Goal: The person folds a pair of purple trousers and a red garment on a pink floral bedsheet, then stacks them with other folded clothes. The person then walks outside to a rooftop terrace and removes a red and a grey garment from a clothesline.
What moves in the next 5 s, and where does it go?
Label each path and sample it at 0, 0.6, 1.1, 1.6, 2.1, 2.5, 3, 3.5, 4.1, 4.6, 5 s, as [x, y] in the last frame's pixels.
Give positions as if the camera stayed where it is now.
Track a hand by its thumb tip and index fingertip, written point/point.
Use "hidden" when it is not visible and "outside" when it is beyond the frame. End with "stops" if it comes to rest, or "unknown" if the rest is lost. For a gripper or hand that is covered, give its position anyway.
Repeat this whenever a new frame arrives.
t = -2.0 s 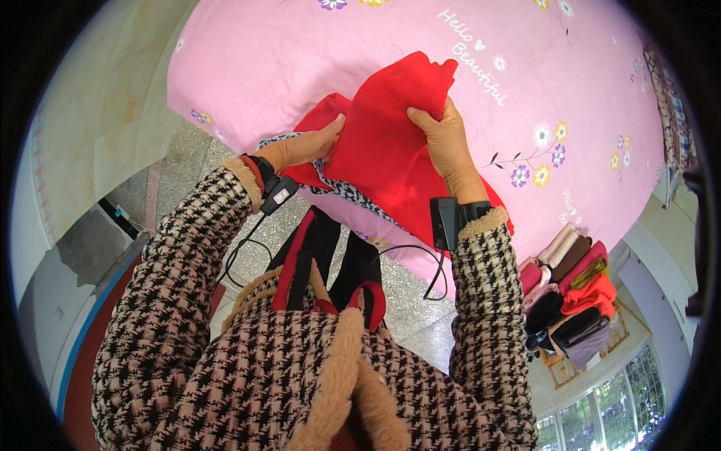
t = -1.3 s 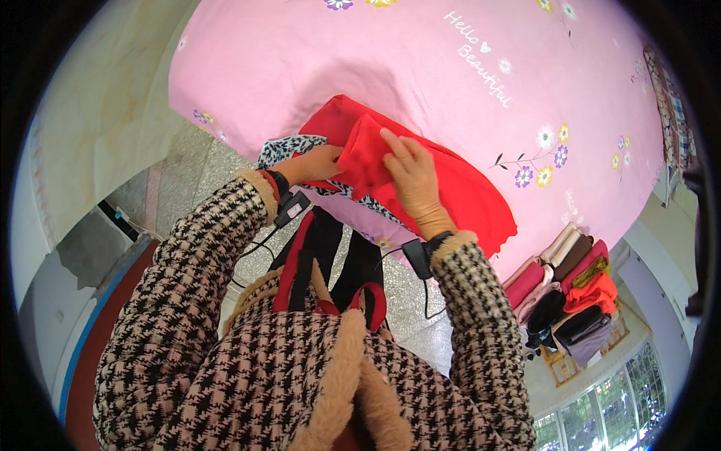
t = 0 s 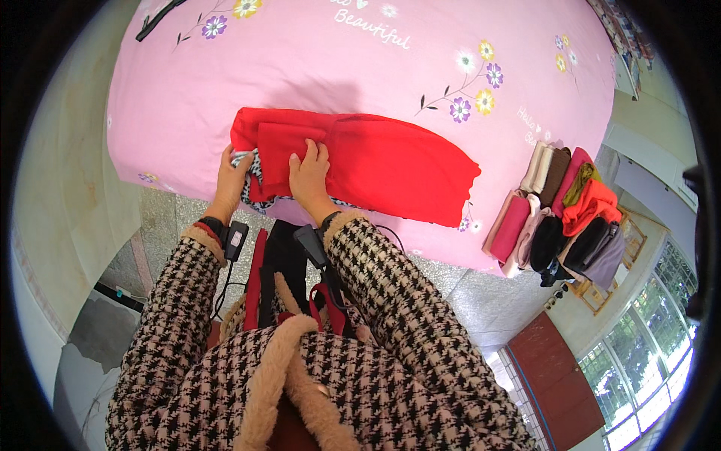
red garment with leopard-print trim: [355, 163] [377, 145] [373, 149] [371, 152] [370, 146] [373, 152] [399, 164] [396, 172] [497, 215] [625, 355] [605, 256]
left hand: [249, 153]/[239, 143] [403, 178]/[401, 156] [400, 154]/[405, 149] [359, 198]/[365, 206] [369, 210]/[360, 214] [317, 160]/[309, 152] [390, 217]/[390, 175] [384, 189]/[377, 165] [468, 223]/[474, 210] [638, 330]/[644, 310] [603, 234]/[601, 217]
right hand: [293, 157]/[310, 141] [424, 167]/[395, 163] [390, 182]/[397, 170] [415, 175]/[415, 159] [381, 180]/[402, 162] [369, 173]/[389, 154] [400, 164]/[380, 154] [413, 197]/[414, 189] [500, 246]/[499, 230] [499, 337]/[497, 328] [465, 359]/[463, 354]

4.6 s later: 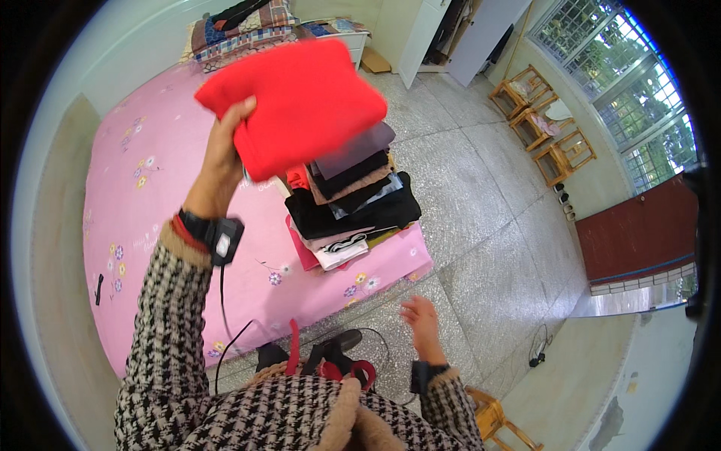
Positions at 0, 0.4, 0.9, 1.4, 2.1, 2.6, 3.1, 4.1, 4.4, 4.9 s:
red garment with leopard-print trim: [295, 104] [337, 132] [348, 122] [348, 122] [348, 122] [348, 122] hidden hidden hidden hidden
left hand: [251, 105]/[264, 95] [306, 137]/[302, 135] [312, 91]/[294, 73] [339, 134]/[338, 116] [316, 172]/[306, 164] [408, 212]/[406, 208] [542, 213]/[538, 213] [553, 200]/[554, 199] [592, 216]/[590, 217] [593, 238]/[591, 236]
right hand: [418, 301]/[412, 297] [472, 352]/[465, 351] [490, 329]/[483, 328] [489, 329]/[480, 330] [521, 384]/[515, 384] [552, 349]/[547, 350] [550, 337]/[546, 339] [589, 315]/[587, 316] [590, 319]/[588, 321] [609, 313]/[607, 313]

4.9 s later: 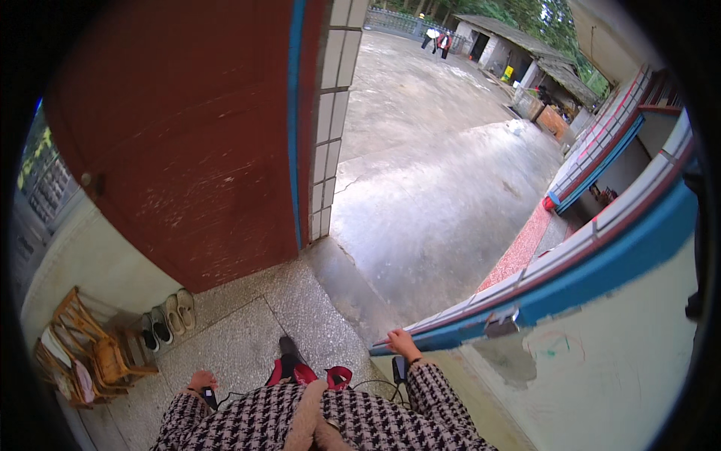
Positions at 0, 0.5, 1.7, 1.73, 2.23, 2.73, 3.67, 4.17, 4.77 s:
left hand: [216, 378]/[214, 380] [244, 269]/[245, 272] [337, 188]/[338, 193] [337, 183]/[338, 187] [342, 166]/[343, 168] [321, 159]/[322, 163] [301, 128]/[302, 130] [271, 78]/[272, 80] [269, 97]/[269, 99]
right hand: [388, 333]/[386, 336] [417, 289]/[414, 293] [460, 202]/[458, 206] [459, 202]/[457, 206] [453, 157]/[452, 158] [408, 120]/[408, 122] [354, 81]/[355, 83] [345, 87]/[345, 89] [308, 62]/[308, 63]

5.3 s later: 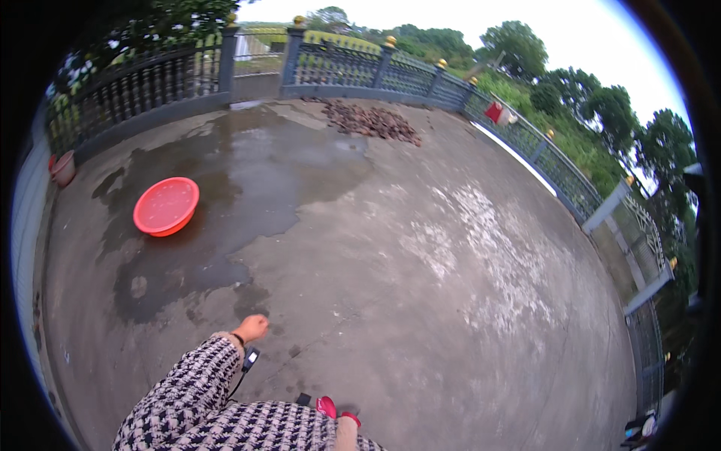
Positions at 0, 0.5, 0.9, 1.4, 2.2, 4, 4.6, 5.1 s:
left hand: [264, 326]/[265, 329] [284, 331]/[282, 333] [324, 272]/[320, 272] [395, 209]/[394, 212] [407, 169]/[407, 171] [431, 147]/[429, 147] [438, 123]/[439, 123] [437, 129]/[437, 130]
right hand: [388, 450]/outside [460, 369]/[458, 372] [466, 321]/[463, 324] [480, 295]/[478, 298] [488, 230]/[486, 232] [489, 168]/[489, 169] [483, 158]/[482, 159] [484, 146]/[484, 147]

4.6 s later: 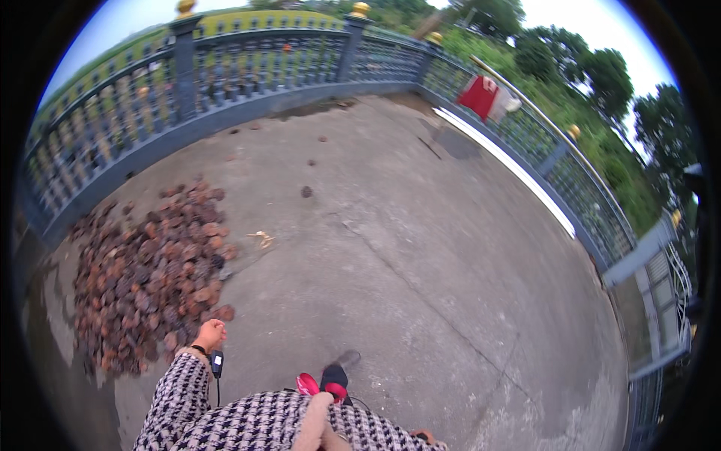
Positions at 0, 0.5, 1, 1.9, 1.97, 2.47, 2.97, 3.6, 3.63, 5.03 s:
left hand: [221, 328]/[224, 328] [243, 324]/[242, 326] [267, 204]/[268, 206] [293, 186]/[290, 187] [298, 172]/[296, 174] [338, 116]/[338, 119] [334, 126]/[331, 126] [376, 93]/[376, 94] [378, 93]/[378, 95] [454, 103]/[456, 101]
right hand: [411, 420]/[409, 424] [442, 312]/[443, 314] [430, 273]/[430, 275] [432, 168]/[431, 170] [430, 168]/[429, 171] [431, 186]/[431, 188] [433, 133]/[433, 135] [433, 130]/[432, 132] [434, 129]/[433, 130] [479, 123]/[482, 126]

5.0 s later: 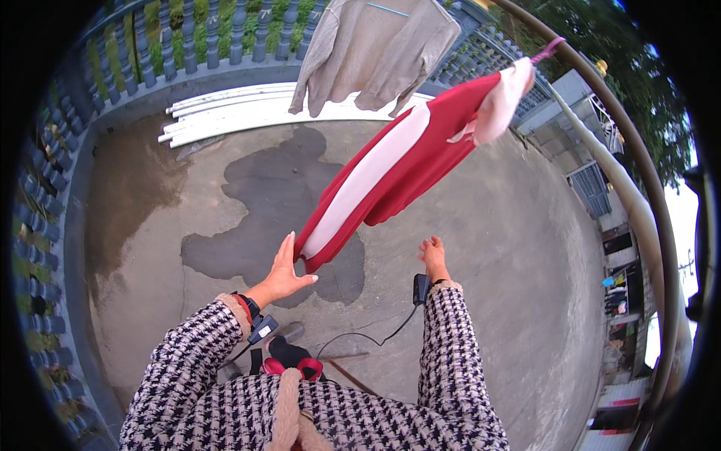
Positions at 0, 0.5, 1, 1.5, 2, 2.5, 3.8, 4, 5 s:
dark red shirt with pale collar and stripes: [411, 158] [412, 162] [401, 146] [424, 169] [402, 200] [391, 191] [380, 182] [382, 181] [392, 195]
left hand: [314, 279]/[292, 231] [328, 267]/[310, 220] [354, 254]/[357, 239] [368, 223]/[372, 229] [361, 253]/[363, 243] [355, 244]/[363, 253] [365, 220]/[357, 223] [362, 220]/[356, 221] [368, 266]/[362, 268]
right hand: [424, 239]/[430, 234] [411, 194]/[416, 186] [373, 211]/[363, 202] [391, 258]/[371, 249] [353, 258]/[337, 250] [341, 253]/[322, 250] [328, 231]/[334, 232] [330, 232]/[338, 234] [327, 270]/[327, 268]

